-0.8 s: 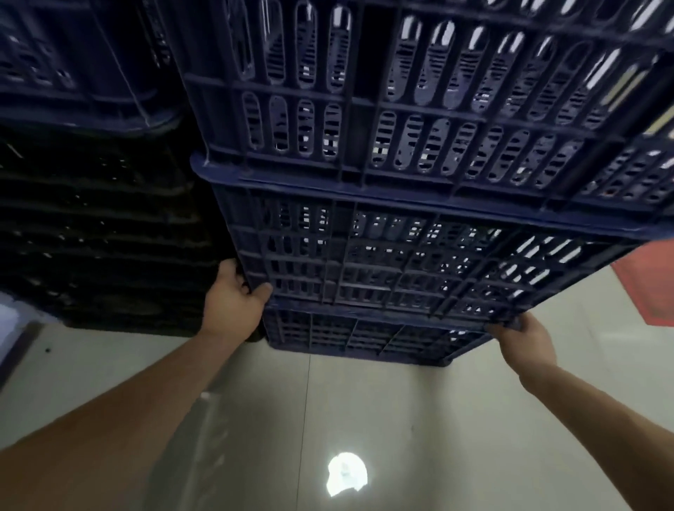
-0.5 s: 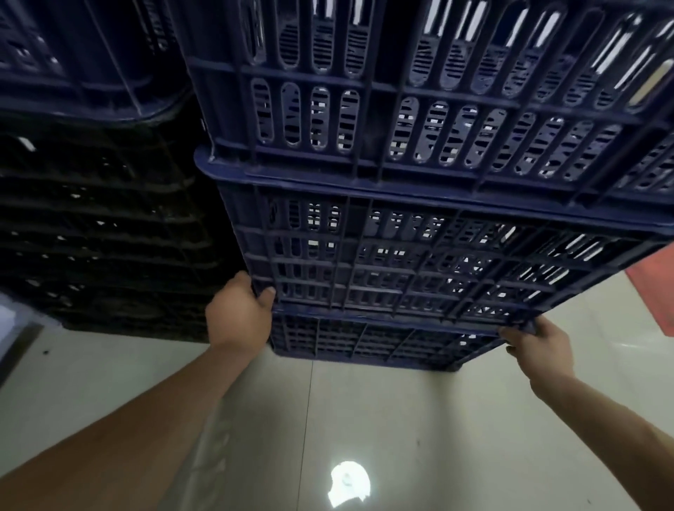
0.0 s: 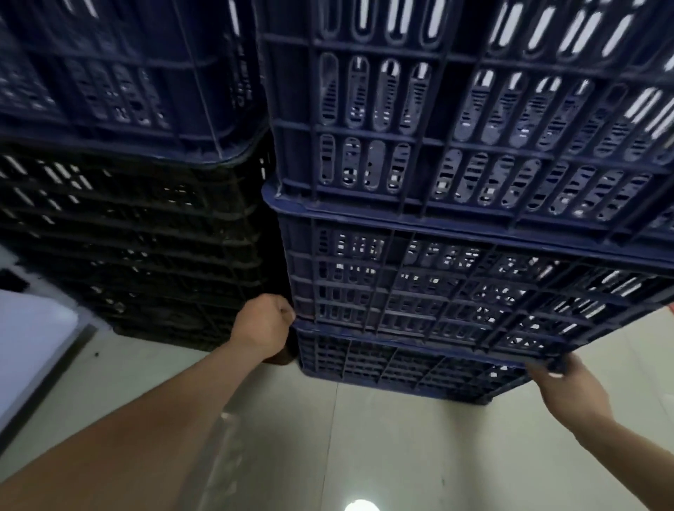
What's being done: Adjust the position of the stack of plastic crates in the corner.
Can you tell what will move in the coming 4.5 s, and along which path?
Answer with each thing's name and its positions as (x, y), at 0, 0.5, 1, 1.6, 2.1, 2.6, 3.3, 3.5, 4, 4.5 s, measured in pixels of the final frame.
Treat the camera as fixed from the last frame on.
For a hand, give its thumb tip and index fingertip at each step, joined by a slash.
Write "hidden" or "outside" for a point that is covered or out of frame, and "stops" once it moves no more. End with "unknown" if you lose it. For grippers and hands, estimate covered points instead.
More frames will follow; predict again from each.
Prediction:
stack of all-blue plastic crates: (463, 232) (513, 85) stops
stack of blue and black plastic crates: (137, 184) (137, 184) (143, 183) (112, 150) (45, 8) hidden outside outside outside outside
left hand: (287, 311)/(290, 322) (156, 258)/(129, 253) (138, 231)/(106, 225) (49, 190)/(37, 195) outside outside outside outside outside outside
right hand: (526, 365)/(541, 365) (277, 329)/(271, 303) (250, 269)/(279, 246) (197, 217)/(275, 213) (168, 115)/(256, 121) unknown

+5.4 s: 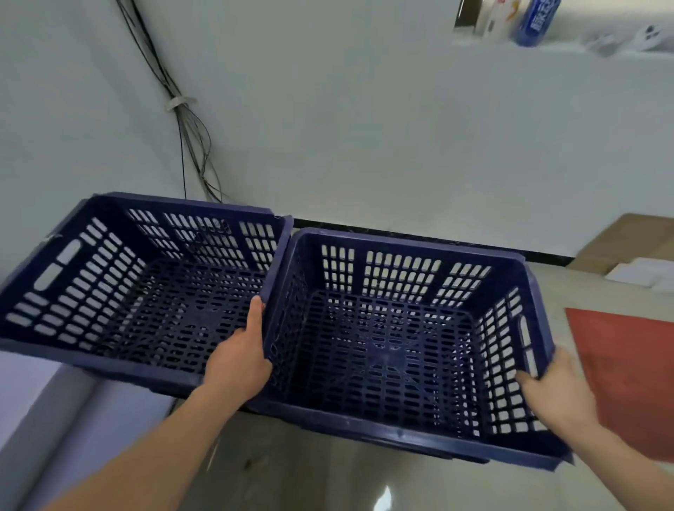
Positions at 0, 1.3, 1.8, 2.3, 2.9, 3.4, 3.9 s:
stack of all-blue plastic crates: (400, 342) (399, 344) (391, 354) stops
stack of blue and black plastic crates: (158, 306) (158, 306) (158, 306) (160, 319) (152, 317) (130, 326) (70, 357)
left hand: (267, 357)/(250, 292) (268, 353)/(252, 317) (165, 331)/(114, 310) (134, 350)/(56, 348) (138, 347)/(68, 338) (115, 369)/(100, 368) (27, 304)/(4, 296)
right hand: (520, 377)/(542, 366) (504, 384)/(548, 347) (287, 327)/(326, 286) (239, 345)/(270, 288) (239, 348)/(272, 290) (220, 387)/(242, 316) (160, 320)/(186, 240)

